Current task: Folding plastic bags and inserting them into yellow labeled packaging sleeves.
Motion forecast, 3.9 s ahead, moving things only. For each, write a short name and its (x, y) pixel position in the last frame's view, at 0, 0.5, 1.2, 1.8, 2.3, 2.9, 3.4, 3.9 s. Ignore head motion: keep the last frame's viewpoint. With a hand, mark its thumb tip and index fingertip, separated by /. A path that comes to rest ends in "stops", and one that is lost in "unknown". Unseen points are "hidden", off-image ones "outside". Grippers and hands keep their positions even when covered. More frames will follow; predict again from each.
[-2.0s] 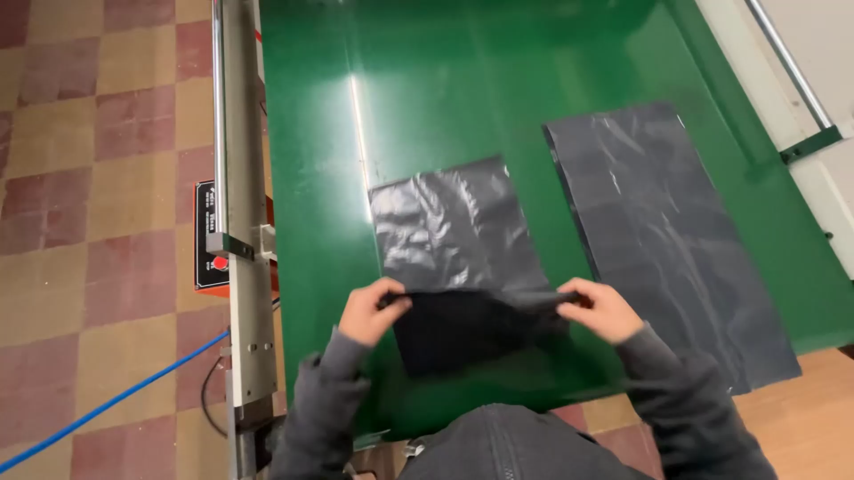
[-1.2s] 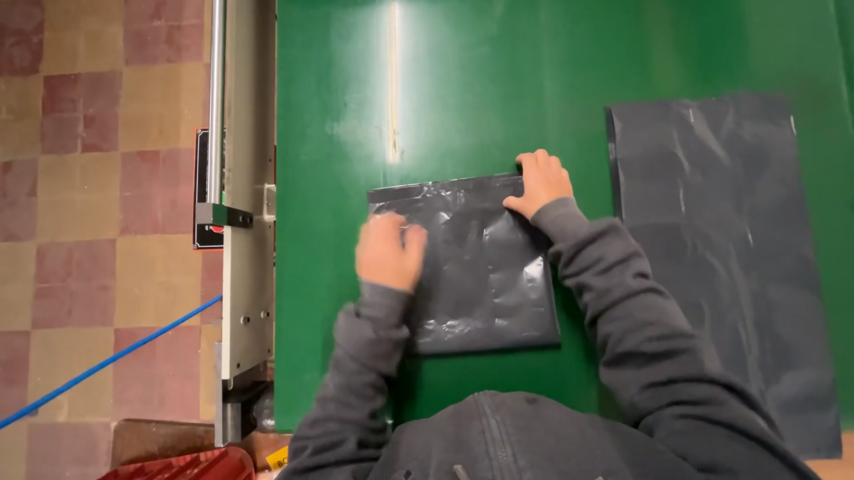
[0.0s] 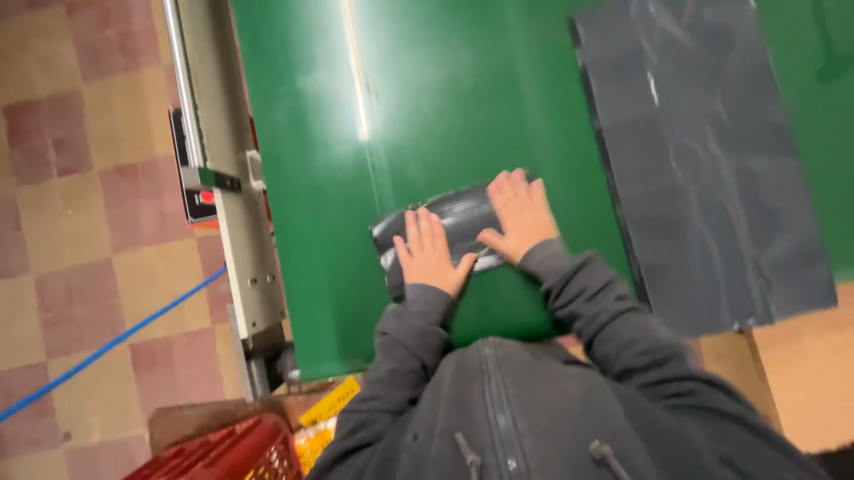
black plastic bag: (460, 229) (472, 242) (434, 261) (401, 281) stops
black plastic bag: (701, 160) (701, 160) (701, 160) (622, 212) (575, 189) (576, 166) (579, 162) (590, 175)
left hand: (475, 259)/(434, 217) (452, 319)/(439, 314) (413, 267)/(397, 256) (590, 349)/(599, 330) (502, 190)/(488, 203) (521, 138)/(542, 132) (491, 185)/(471, 164) (569, 240)/(537, 191)
right hand: (476, 234)/(489, 181) (464, 316)/(446, 284) (463, 270)/(463, 279) (729, 297)/(705, 281) (609, 111)/(612, 101) (602, 92)/(601, 80) (642, 180)/(647, 161) (606, 151)/(628, 105)

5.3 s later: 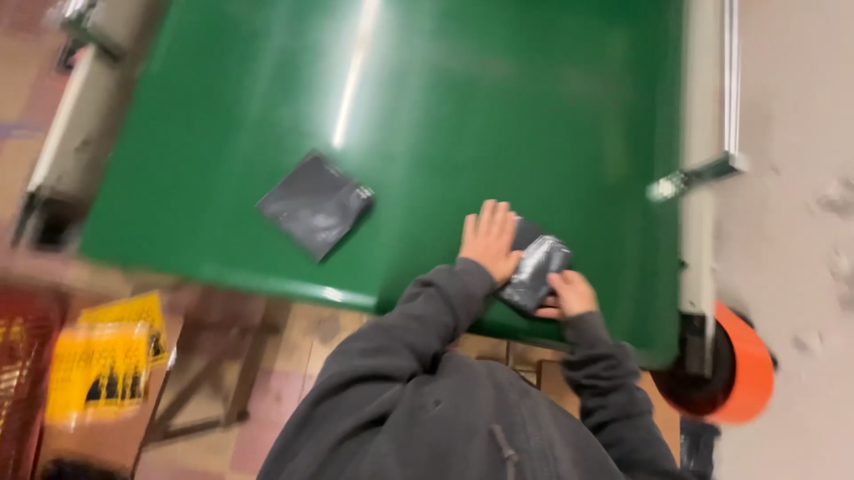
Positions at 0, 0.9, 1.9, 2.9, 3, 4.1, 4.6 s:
black plastic bag: (534, 267) (548, 248) (490, 325) (436, 324) (439, 329) (439, 327) (444, 366)
yellow labeled packaging sleeve: hidden (210, 351) (451, 222) (431, 227) (433, 236) (427, 247) (446, 305)
left hand: (519, 252)/(511, 212) (194, 382)/(175, 376) (455, 269)/(448, 265) (468, 275)/(474, 270) (470, 290)/(473, 283) (398, 296)/(395, 301) (410, 363)/(402, 360)
right hand: (551, 274)/(560, 271) (557, 247)/(575, 248) (511, 324)/(515, 322) (462, 303)/(466, 287) (464, 305)/(467, 297) (469, 279)/(473, 284) (476, 369)/(483, 361)

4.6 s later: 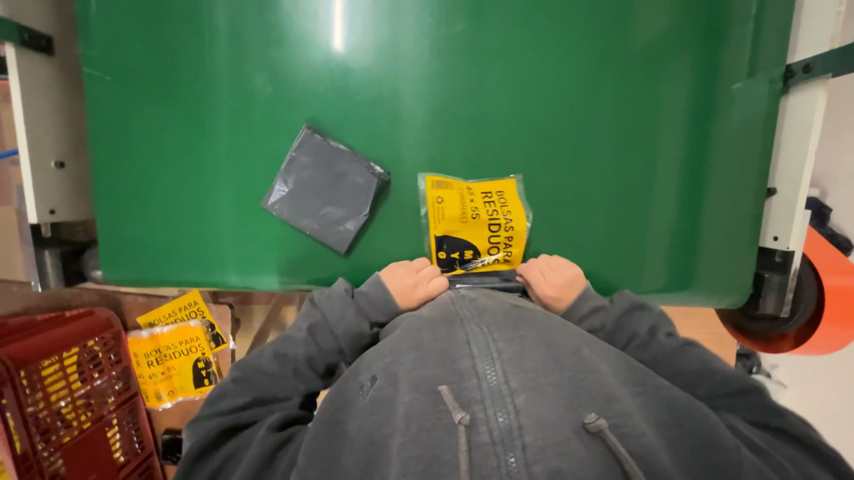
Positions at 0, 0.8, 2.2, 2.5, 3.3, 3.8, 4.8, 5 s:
black plastic bag: (326, 189) (326, 189) (326, 189) (385, 215) (439, 216) (435, 253) (465, 218) (468, 218)
black plastic bag: (483, 280) (190, 475) hidden hidden hidden hidden hidden hidden
yellow labeled packaging sleeve: (475, 224) (315, 273) outside stops
yellow labeled packaging sleeve: hidden hidden hidden hidden (213, 378) (180, 318) (373, 150) (379, 149)
left hand: (447, 282)/(438, 282) outside (127, 30)/outside outside (253, 378)/(247, 379) (227, 336)/(224, 330) (414, 189)/(404, 194) (407, 187)/(403, 185)
right hand: (516, 276)/(522, 268) (228, 424)/(205, 434) (443, 236)/(465, 200) (454, 216)/(489, 181) (475, 193)/(492, 177) (476, 230)/(477, 208) (482, 217)/(500, 197) (483, 217)/(495, 196)

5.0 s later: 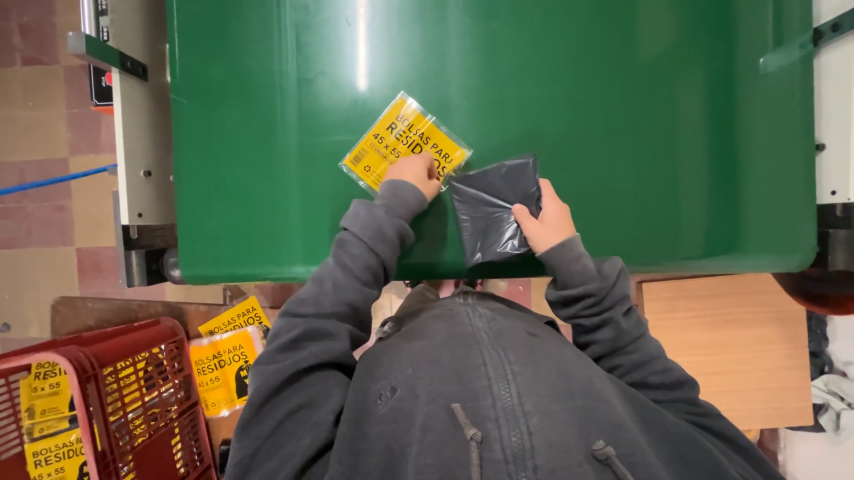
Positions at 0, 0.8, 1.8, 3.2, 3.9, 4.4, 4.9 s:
black plastic bag: (496, 209) (458, 231) (453, 249) outside hidden hidden hidden
yellow labeled packaging sleeve: (404, 147) (416, 147) (438, 176) (320, 399) outside outside outside
left hand: (434, 183)/(430, 182) (450, 185)/(451, 165) (409, 229)/(407, 233) outside outside outside/(291, 459) (303, 452)/outside
right hand: (514, 208)/(525, 186) (469, 226)/(473, 192) (488, 210)/(485, 204) outside outside outside (340, 347)/(324, 314)

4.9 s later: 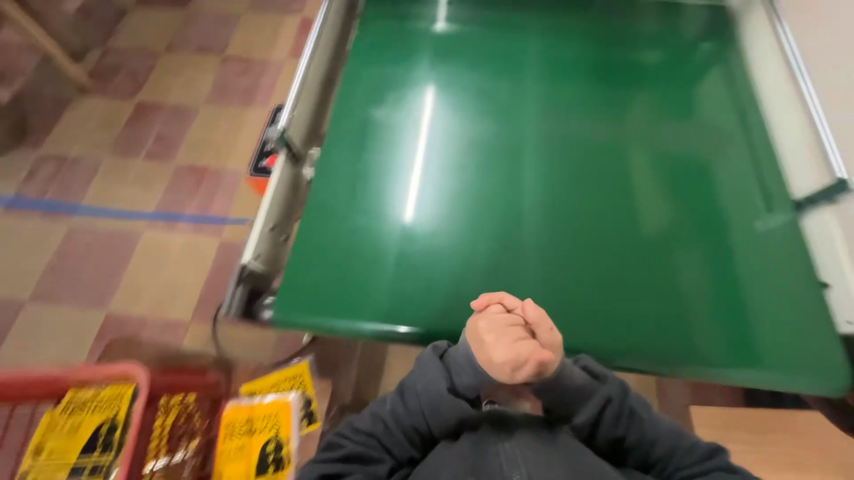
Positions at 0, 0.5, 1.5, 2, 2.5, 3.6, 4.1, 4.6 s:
left hand: (526, 317)/(526, 358) (562, 309)/(558, 253) (322, 450)/(326, 453) (345, 451)/(327, 455) (351, 444)/(331, 454) (328, 456)/(332, 464) (333, 458)/(328, 465) (356, 462)/(340, 470)
right hand: (518, 285)/(495, 269) (547, 259)/(540, 228) (334, 424)/(333, 420) (339, 431)/(334, 423) (331, 436)/(327, 424) (328, 434)/(331, 427) (354, 436)/(351, 422) (359, 418)/(352, 414)

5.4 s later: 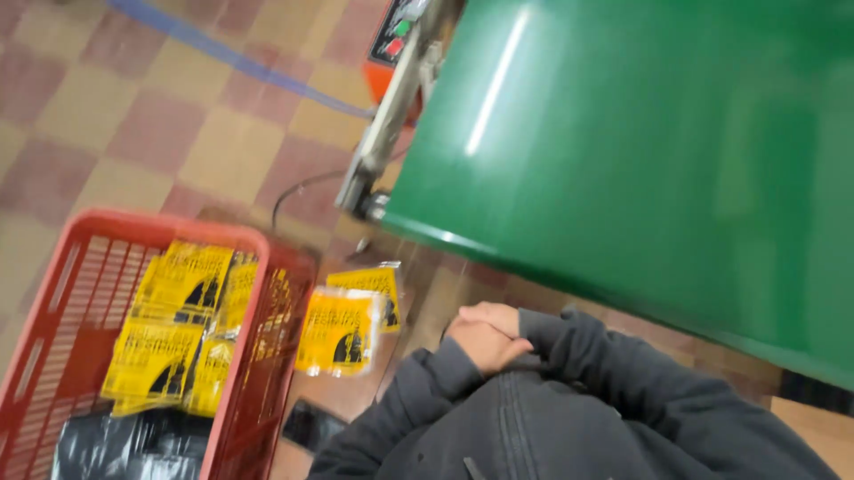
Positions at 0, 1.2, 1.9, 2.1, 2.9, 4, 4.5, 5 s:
left hand: (528, 348)/(511, 343) (698, 286)/(720, 282) (700, 250)/(685, 224) (697, 243)/(685, 215) (733, 359)/(710, 350) unknown
right hand: (459, 305)/(438, 304) (739, 284)/(722, 253) (715, 254)/(698, 224) (715, 237)/(689, 212) (671, 274)/(644, 300) unknown

